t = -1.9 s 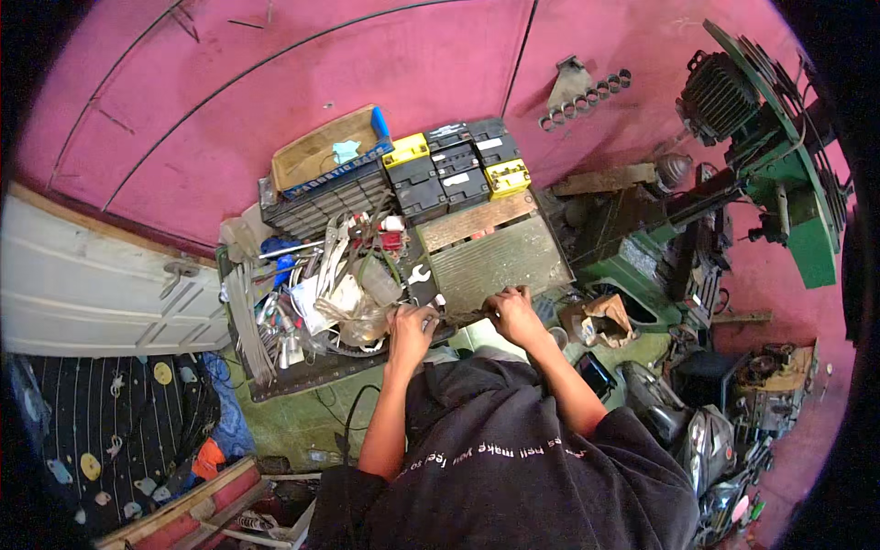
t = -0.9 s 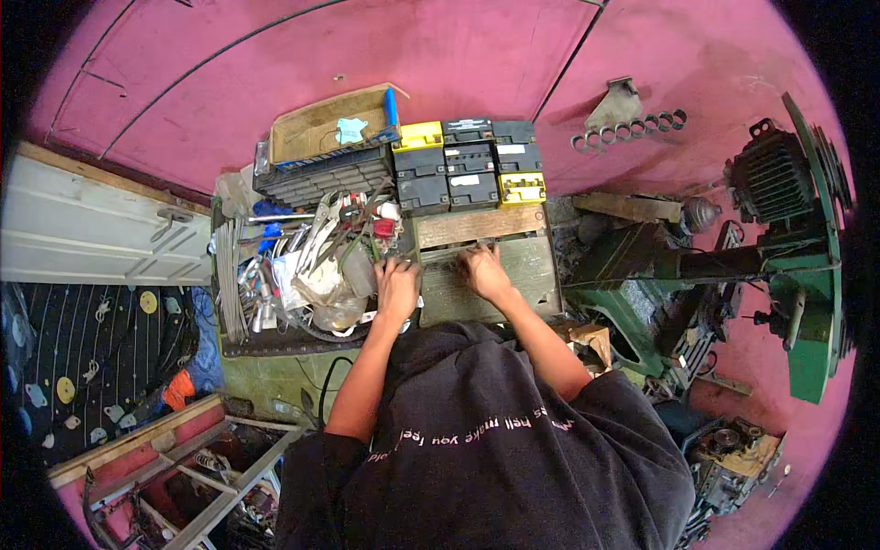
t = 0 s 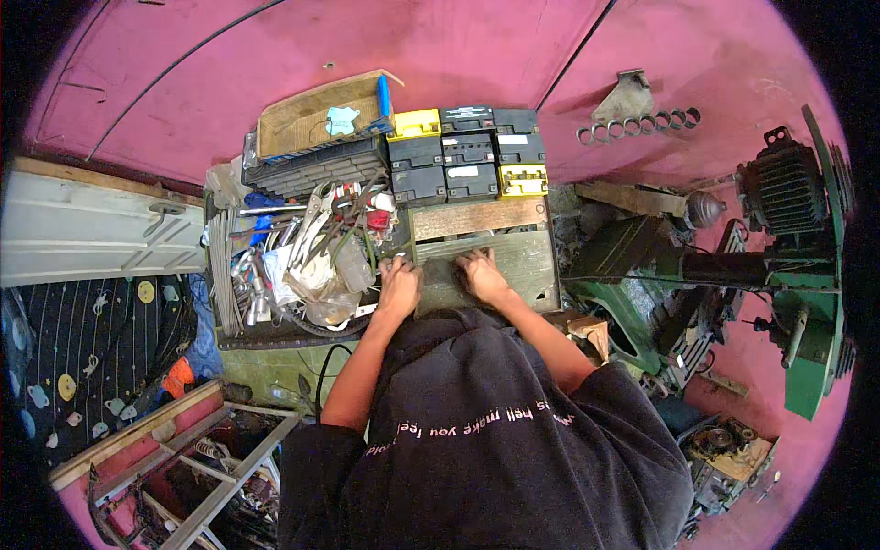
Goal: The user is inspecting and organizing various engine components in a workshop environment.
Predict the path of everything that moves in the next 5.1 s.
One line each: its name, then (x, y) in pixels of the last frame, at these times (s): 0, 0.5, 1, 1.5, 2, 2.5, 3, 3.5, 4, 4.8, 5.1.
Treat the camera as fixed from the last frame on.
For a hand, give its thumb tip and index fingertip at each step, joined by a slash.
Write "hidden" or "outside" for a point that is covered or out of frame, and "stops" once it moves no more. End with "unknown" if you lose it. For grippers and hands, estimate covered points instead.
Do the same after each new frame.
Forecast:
dark triangular sheet piece: (440, 276) (440, 274) (441, 279) (440, 286) (444, 286) (443, 281) (441, 282) (444, 284) (443, 282) (444, 263) (450, 206)
left hand: (415, 282)/(418, 275) (417, 279)/(415, 269) (418, 285)/(423, 274) (421, 289)/(426, 278) (435, 294)/(425, 285) (430, 284)/(428, 275) (426, 284)/(428, 272) (431, 286)/(433, 278) (427, 286)/(427, 272) (421, 264)/(421, 255) (422, 213)/(421, 206)
right hand: (465, 272)/(456, 258) (470, 277)/(461, 256) (462, 278)/(457, 259) (465, 282)/(458, 265) (460, 284)/(453, 270) (462, 283)/(457, 270) (465, 279)/(458, 270) (464, 283)/(453, 270) (469, 279)/(459, 264) (478, 261)/(472, 246) (478, 204)/(479, 198)

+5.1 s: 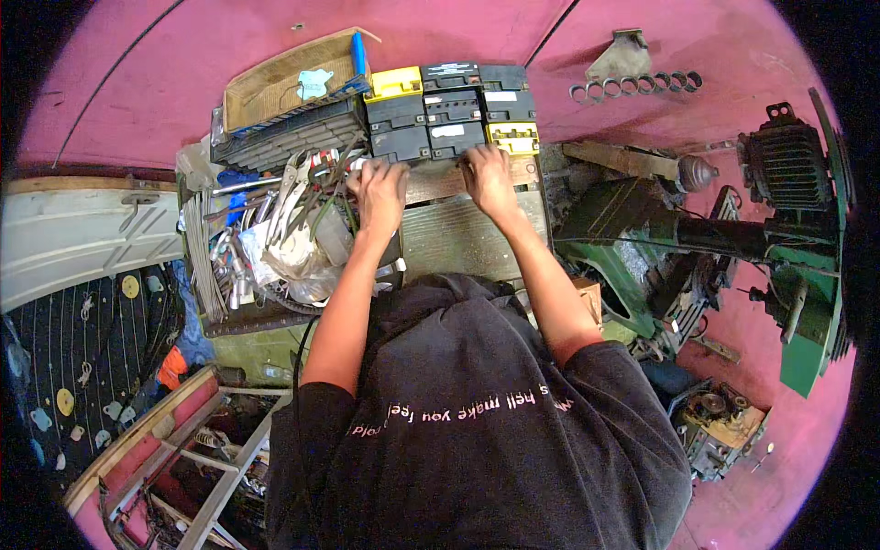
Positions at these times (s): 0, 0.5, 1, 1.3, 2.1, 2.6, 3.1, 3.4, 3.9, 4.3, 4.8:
dark triangular sheet piece: (433, 169) (425, 141) stops
silver locking pliers: (291, 188) (291, 188) (291, 188) (291, 188) (291, 188) (292, 202) (293, 208) (289, 211) (348, 184) (566, 169) (714, 124)
left hand: (404, 178)/(402, 170) (405, 174)/(393, 153) (380, 266)/(371, 249) (363, 273)/(354, 261) (291, 255)/(280, 249) (300, 251)/(278, 238) (298, 253)/(278, 241) (288, 259)/(269, 242) (327, 231)/(307, 202) (488, 190)/(494, 153) (660, 114)/(670, 90)
right hand: (463, 166)/(464, 160) (469, 167)/(473, 151) (478, 245)/(482, 227) (459, 222)/(458, 205) (410, 223)/(405, 210) (325, 183)/(302, 169) (319, 181)/(306, 172) (329, 194)/(297, 172) (414, 182)/(368, 131) (619, 207)/(610, 144) (747, 151)/(749, 109)

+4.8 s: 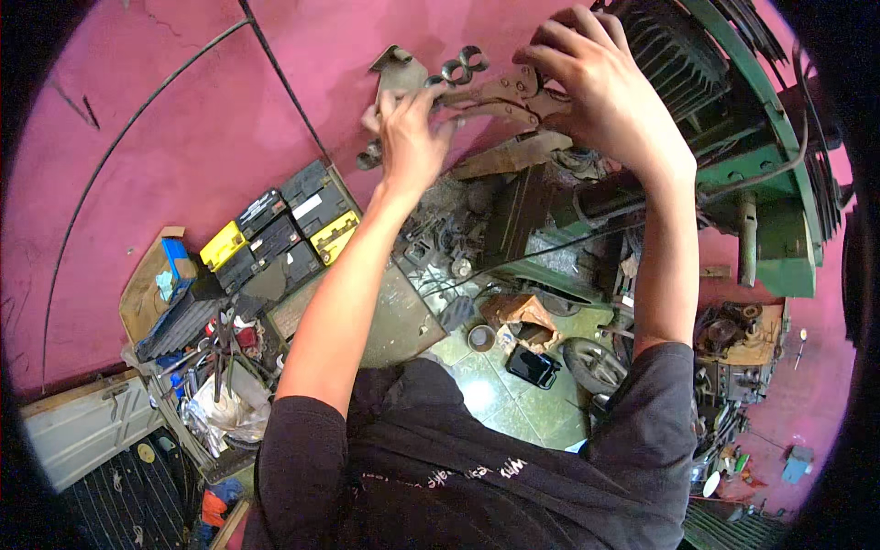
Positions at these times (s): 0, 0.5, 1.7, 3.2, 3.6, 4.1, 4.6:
silver locking pliers: (502, 96) (505, 47) (465, 58) (478, 61) (473, 56) stops
left hand: (451, 124)/(444, 91) (487, 75)/(476, 47) (486, 73)/(468, 50) (482, 84)/(468, 67) (460, 106)/(442, 67) (379, 325)/(363, 293) (321, 401)/(298, 382)
right hand: (556, 100)/(516, 45) (531, 32)/(526, 16) (480, 48)/(464, 20) (492, 57)/(470, 35) (510, 76)/(478, 15) (445, 289)/(428, 239) (377, 349)/(356, 310)

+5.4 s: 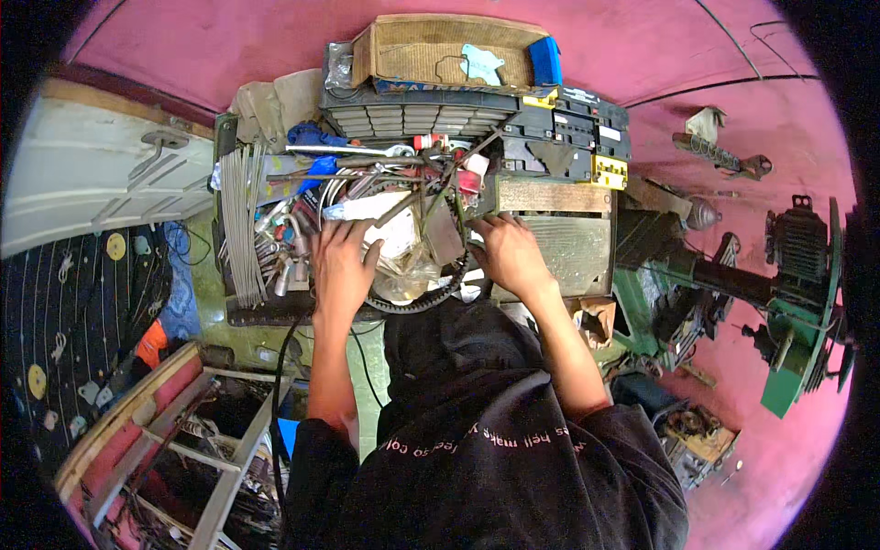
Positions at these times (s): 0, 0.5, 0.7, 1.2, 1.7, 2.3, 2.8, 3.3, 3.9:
T-handle socket wrench: (337, 176) (337, 176) (358, 164) (361, 172) (355, 178) (366, 185) (501, 207) (740, 302) (814, 311)
left hand: (379, 244)/(370, 222) (333, 181)/(330, 168) (341, 176)/(340, 156) (304, 191)/(304, 175) (296, 195)/(301, 179) (288, 208)/(293, 194) (376, 226)/(381, 213) (522, 192)/(534, 182) (736, 181)/(746, 184)
right hand: (475, 250)/(475, 226) (455, 196)/(459, 176) (452, 186)/(461, 167) (423, 208)/(433, 200) (433, 217)/(437, 203) (444, 239)/(449, 206) (523, 255)/(536, 213) (651, 299)/(664, 282) (726, 309)/(735, 306)

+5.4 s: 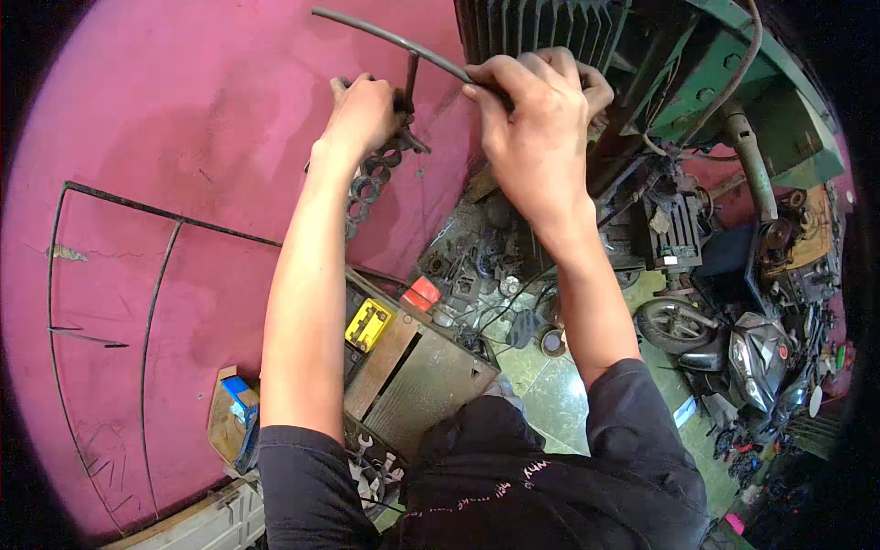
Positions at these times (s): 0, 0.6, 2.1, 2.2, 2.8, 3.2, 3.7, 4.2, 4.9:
T-handle socket wrench: (411, 80) (383, 79) (416, 133) stops
left hand: (395, 118)/(395, 107) (323, 65)/(315, 35) (360, 142)/(373, 115) (363, 152)/(371, 120) (406, 388)/(389, 360) (393, 458)/(364, 442) (370, 483)/(344, 472) (332, 475)/(317, 467) (331, 479)/(325, 470)
right hand: (479, 88)/(481, 81) (424, 51)/(423, 43) (444, 152)/(438, 137) (446, 166)/(439, 141) (419, 366)/(399, 339) (403, 441)/(374, 432) (369, 468)/(345, 463) (341, 432)/(318, 428) (330, 415)/(321, 409)

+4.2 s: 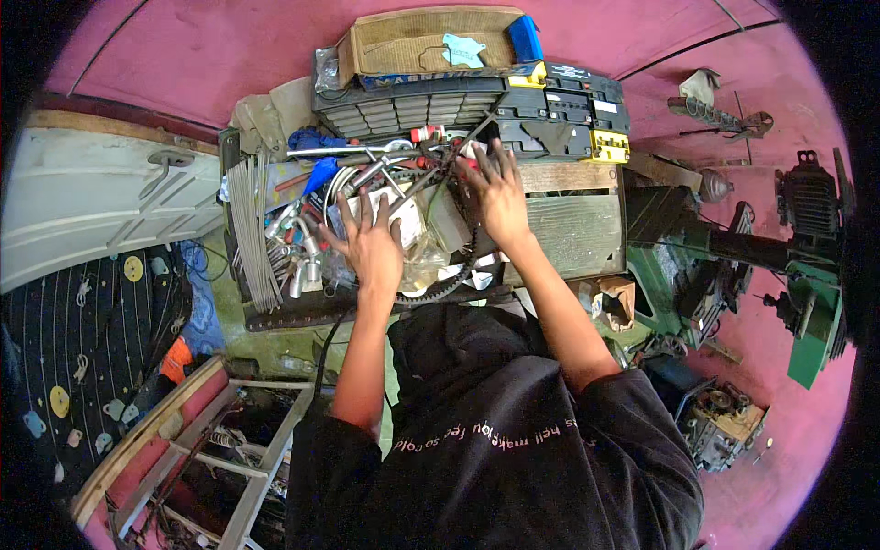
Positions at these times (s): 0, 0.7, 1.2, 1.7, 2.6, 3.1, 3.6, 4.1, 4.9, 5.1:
Y-shaped pulley holder tool: (430, 176) (430, 182) (431, 188) (431, 191) (441, 217) (467, 242) (531, 226) (676, 191) (781, 126) (774, 125)
left hand: (396, 222)/(384, 198) (381, 226)/(384, 210) (377, 232)/(381, 212) (377, 238)/(380, 216) (395, 259)/(396, 248) (399, 264)/(404, 253) (459, 254)/(460, 240) (602, 212)/(601, 195) (737, 125)/(736, 114) (728, 123)/(729, 113)
right hand: (479, 187)/(458, 159) (481, 162)/(473, 149) (484, 176)/(485, 171) (489, 170)/(482, 165) (479, 173)/(488, 173) (510, 214)/(517, 217) (580, 219)/(586, 217) (721, 213)/(716, 207) (823, 147)/(822, 158) (813, 145)/(813, 152)

